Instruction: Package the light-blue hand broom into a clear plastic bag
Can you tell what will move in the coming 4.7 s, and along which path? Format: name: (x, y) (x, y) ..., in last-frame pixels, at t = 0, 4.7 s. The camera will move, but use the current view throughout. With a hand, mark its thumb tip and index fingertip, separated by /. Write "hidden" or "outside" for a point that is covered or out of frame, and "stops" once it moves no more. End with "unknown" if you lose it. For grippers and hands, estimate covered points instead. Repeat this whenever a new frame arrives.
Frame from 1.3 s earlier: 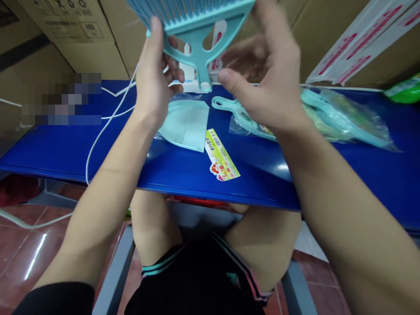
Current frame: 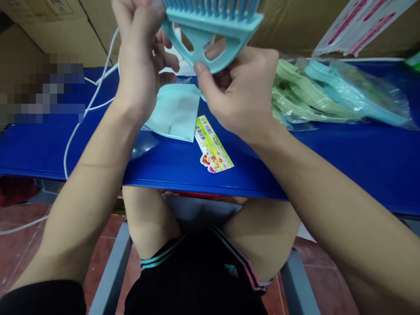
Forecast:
light-blue hand broom: (209, 25) (212, 36)
left hand: (158, 8)/(152, 24) (184, 55)/(193, 35)
right hand: (196, 66)/(198, 70) (217, 80)/(232, 71)

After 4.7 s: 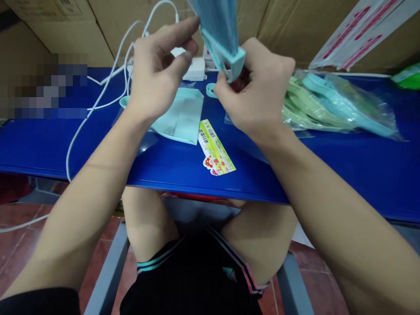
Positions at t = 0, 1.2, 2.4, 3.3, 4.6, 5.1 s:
light-blue hand broom: (222, 45) (226, 28) (224, 29) (221, 34) (227, 29) (227, 28)
left hand: (193, 61)/(203, 44) (184, 59)/(186, 50) (185, 60)/(187, 41) (187, 64)/(187, 60) (181, 57)/(191, 40) (182, 58)/(193, 44)
right hand: (223, 86)/(239, 79) (209, 77)/(219, 75) (197, 75)/(214, 76) (203, 83)/(213, 81) (205, 77)/(219, 77) (202, 77)/(217, 75)

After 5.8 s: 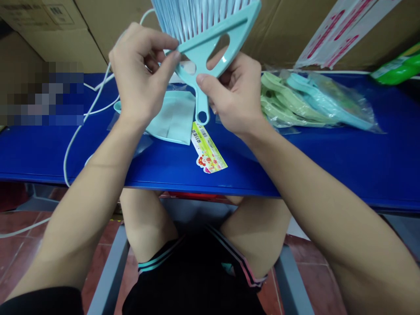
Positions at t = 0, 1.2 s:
left hand: (170, 61)/(180, 47) (178, 59)/(175, 58)

